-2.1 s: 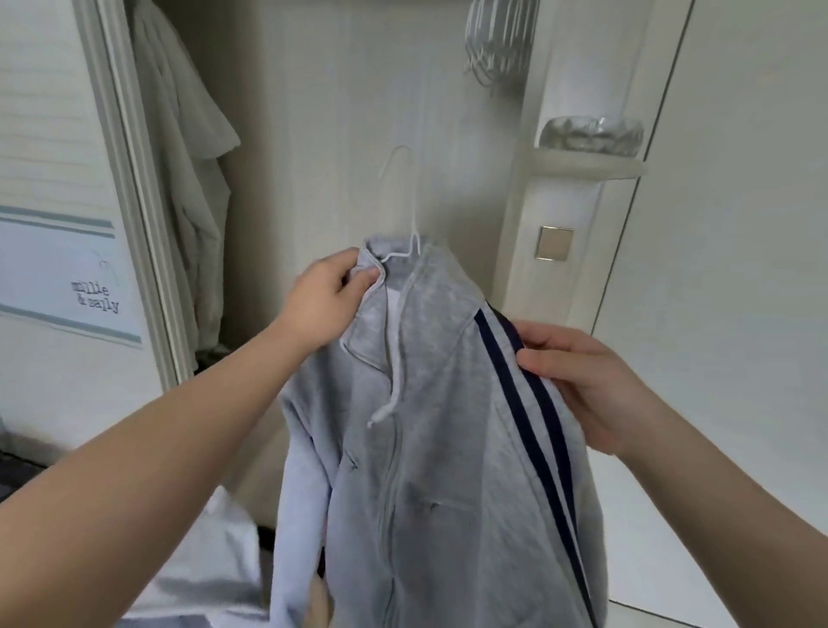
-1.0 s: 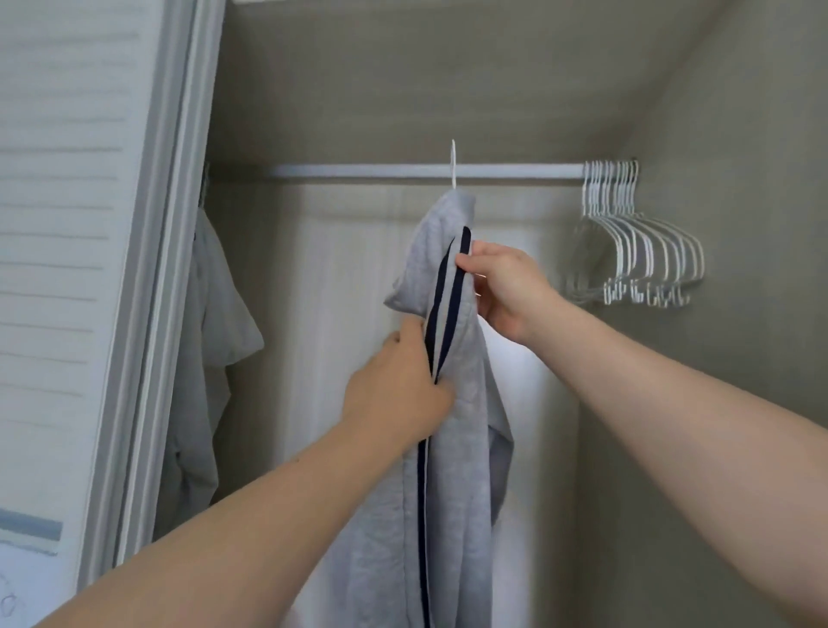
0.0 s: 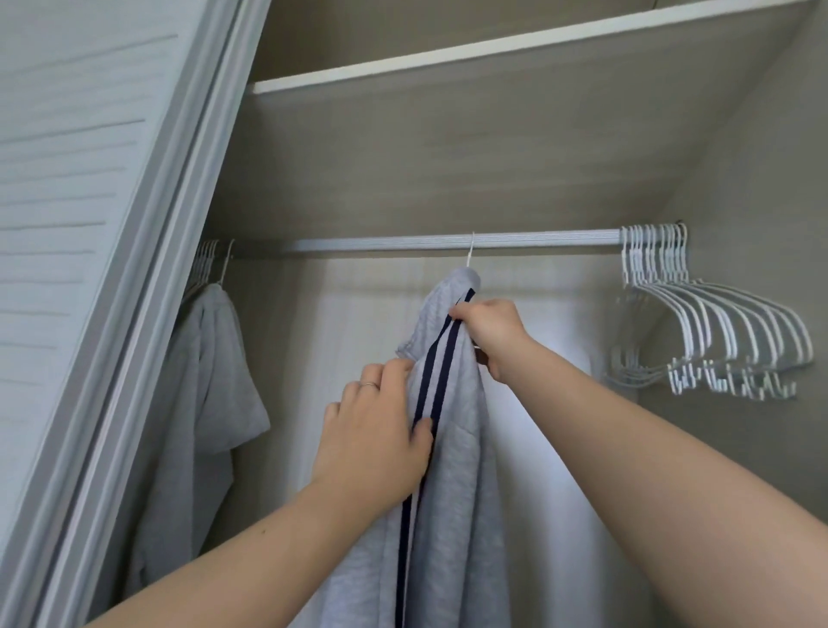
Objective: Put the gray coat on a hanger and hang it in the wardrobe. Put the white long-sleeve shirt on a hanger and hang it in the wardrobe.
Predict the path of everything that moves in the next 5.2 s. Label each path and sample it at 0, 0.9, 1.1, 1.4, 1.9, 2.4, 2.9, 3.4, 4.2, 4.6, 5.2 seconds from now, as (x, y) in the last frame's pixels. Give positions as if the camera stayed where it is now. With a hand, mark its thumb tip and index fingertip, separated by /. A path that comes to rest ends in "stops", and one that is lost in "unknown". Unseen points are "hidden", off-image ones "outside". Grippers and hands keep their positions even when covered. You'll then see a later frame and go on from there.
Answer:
gray coat with navy stripes: (442, 473) (420, 503) (366, 493) (286, 479) (220, 448) (234, 475) (238, 547) hidden hidden hidden hidden
white wire hanger: (470, 260) (438, 270) (398, 272) (327, 274) (258, 277) (272, 285) (263, 262) hidden hidden hidden hidden
left hand: (427, 412)/(414, 367) (370, 506)/(363, 482) (312, 502)/(307, 483) (230, 482)/(236, 472) (197, 460)/(206, 431) (214, 463)/(215, 449) outside unknown
right hand: (451, 316)/(457, 313) (427, 351)/(429, 347) (378, 350)/(388, 338) (304, 341)/(306, 343) (237, 333)/(232, 335) (243, 338)/(249, 320) (113, 317)/(150, 234) unknown

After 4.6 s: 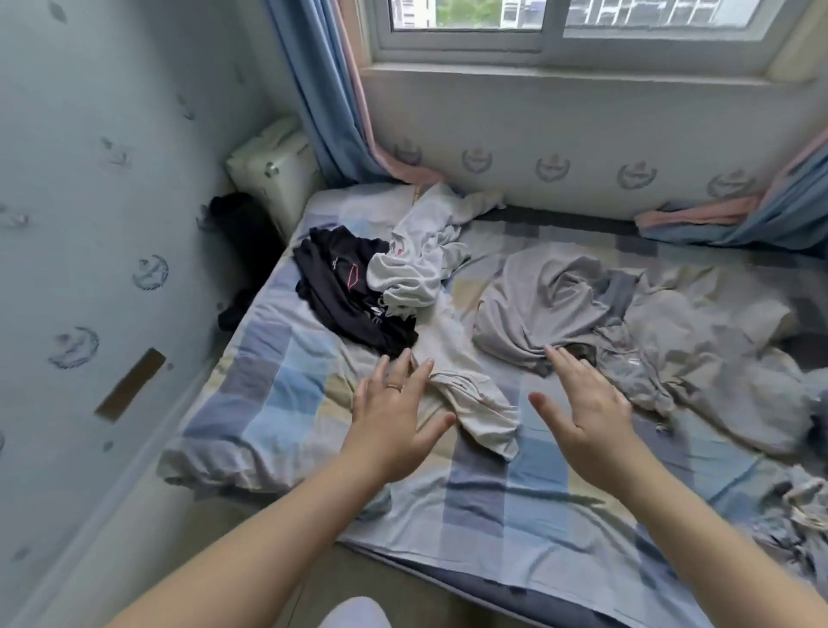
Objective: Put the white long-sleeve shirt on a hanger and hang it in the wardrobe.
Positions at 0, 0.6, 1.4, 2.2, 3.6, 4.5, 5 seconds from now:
white long-sleeve shirt: (422, 249) (422, 249) (407, 277) (397, 294) (365, 265) (351, 264) (361, 285)
left hand: (450, 409)/(429, 355) (392, 370)/(383, 348) (402, 313)/(401, 302) (378, 358)/(389, 346) (339, 251)/(319, 271) (327, 165)/(346, 181) (312, 200)/(315, 205)
right hand: (530, 386)/(544, 343) (436, 342)/(443, 321) (423, 313)/(425, 296) (423, 331)/(421, 334) (413, 141)/(412, 158) (369, 280)/(382, 272) (413, 169)/(423, 193)

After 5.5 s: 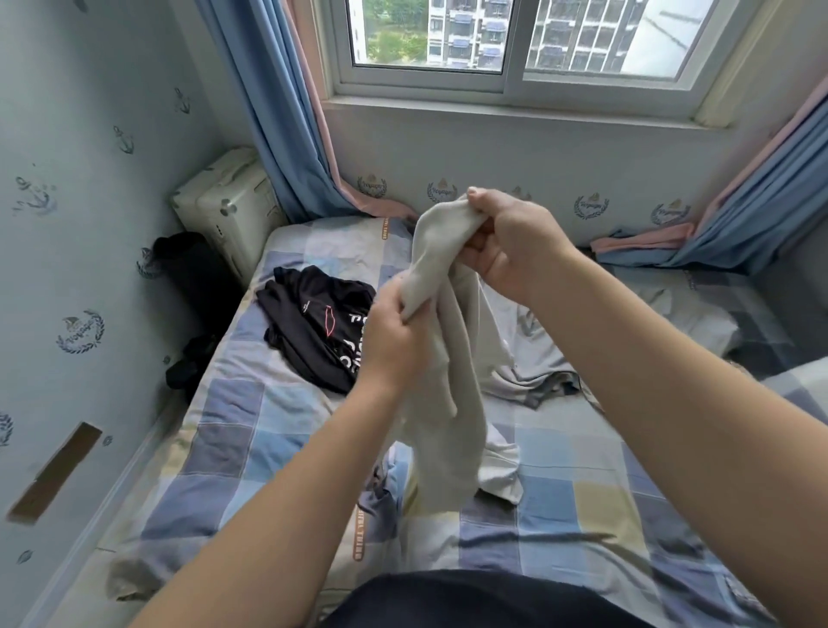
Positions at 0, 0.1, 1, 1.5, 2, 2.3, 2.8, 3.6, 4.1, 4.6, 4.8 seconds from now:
white long-sleeve shirt: (446, 343) (438, 344) (432, 376) (461, 413) (499, 398) (482, 380) (429, 392) (497, 390) (443, 421) (425, 399) (480, 415)
left hand: (427, 290)/(428, 304) (414, 281)/(405, 293) (400, 304)/(422, 316) (388, 313)/(375, 324) (511, 414)/(459, 375) (476, 370)/(470, 371) (454, 295)/(451, 297) (545, 395)/(500, 352) (419, 325)/(435, 324) (371, 275)/(374, 285) (429, 337)/(392, 314)
right hand: (464, 196)/(456, 203) (477, 211)/(471, 218) (425, 460)/(466, 395) (528, 379)/(529, 389) (527, 296)/(515, 298) (546, 306)/(535, 304) (450, 444)/(447, 435) (513, 273)/(492, 278) (517, 362)/(518, 353) (504, 398)/(504, 413) (516, 332)/(503, 346)

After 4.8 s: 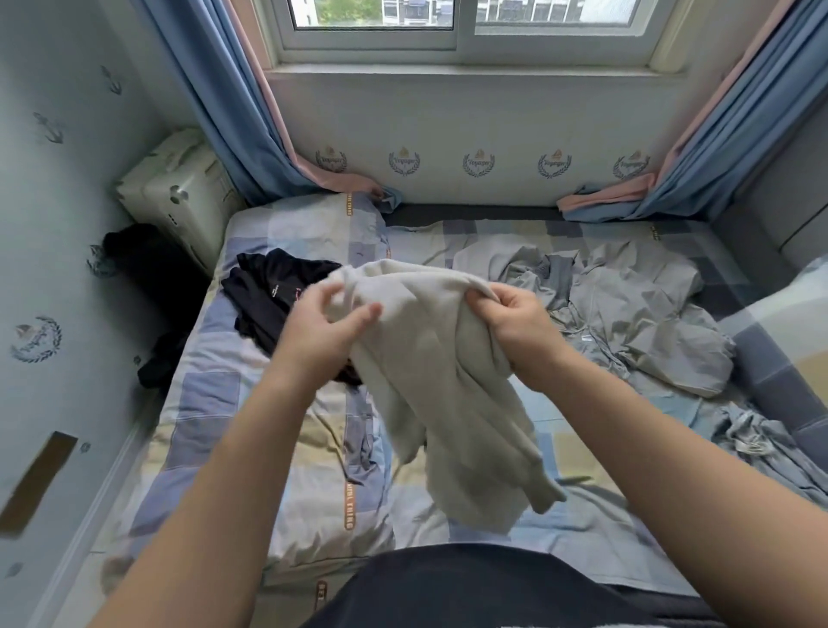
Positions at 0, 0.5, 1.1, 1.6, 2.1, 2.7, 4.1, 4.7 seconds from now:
white long-sleeve shirt: (440, 375) (446, 376) (500, 353) (485, 358) (415, 398) (472, 348) (414, 395) (486, 369)
left hand: (380, 304)/(346, 286) (388, 322)/(403, 306) (527, 364)/(448, 296) (423, 280)/(437, 298) (421, 283)/(429, 301) (390, 317)/(388, 312) (351, 259)/(367, 281) (485, 394)/(453, 345)
right hand: (469, 291)/(456, 307) (522, 253)/(501, 267) (527, 219)/(509, 231) (558, 237)/(548, 239) (422, 376)/(428, 320) (516, 205)/(517, 226) (482, 357)/(497, 371) (488, 243)/(477, 267)

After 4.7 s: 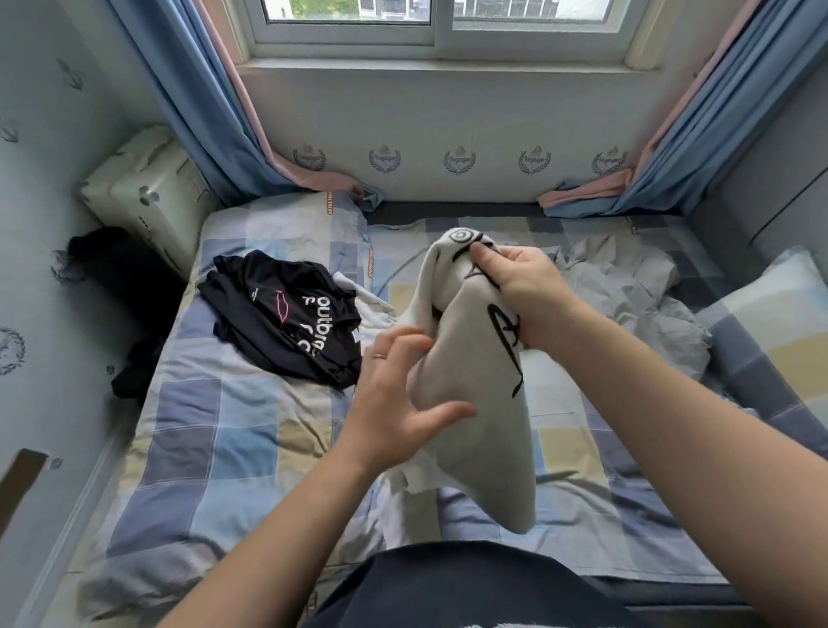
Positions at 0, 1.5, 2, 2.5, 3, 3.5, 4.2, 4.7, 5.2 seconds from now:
white long-sleeve shirt: (472, 375) (692, 479) outside hidden hidden hidden hidden hidden hidden
left hand: (472, 402)/(438, 352) (615, 397)/(605, 415) (794, 556)/(744, 561) unknown
right hand: (471, 246)/(461, 272) (809, 354)/(733, 370) outside unknown

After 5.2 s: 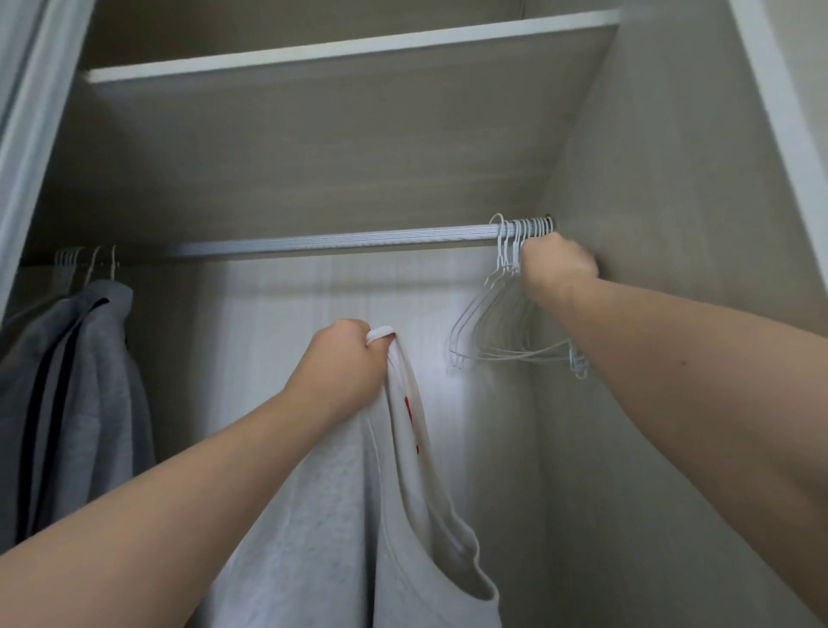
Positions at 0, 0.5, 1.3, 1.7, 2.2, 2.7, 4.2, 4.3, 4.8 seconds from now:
white long-sleeve shirt: (356, 518) (304, 537) outside hidden hidden hidden hidden hidden hidden
white wire hanger: (511, 311) (508, 270) (684, 458) hidden hidden hidden hidden hidden hidden
left hand: (381, 324)/(359, 361) (345, 335)/(314, 374) (424, 418)/(392, 511) unknown
right hand: (549, 263)/(540, 258) (540, 241)/(541, 233) (651, 223)/(626, 266) unknown

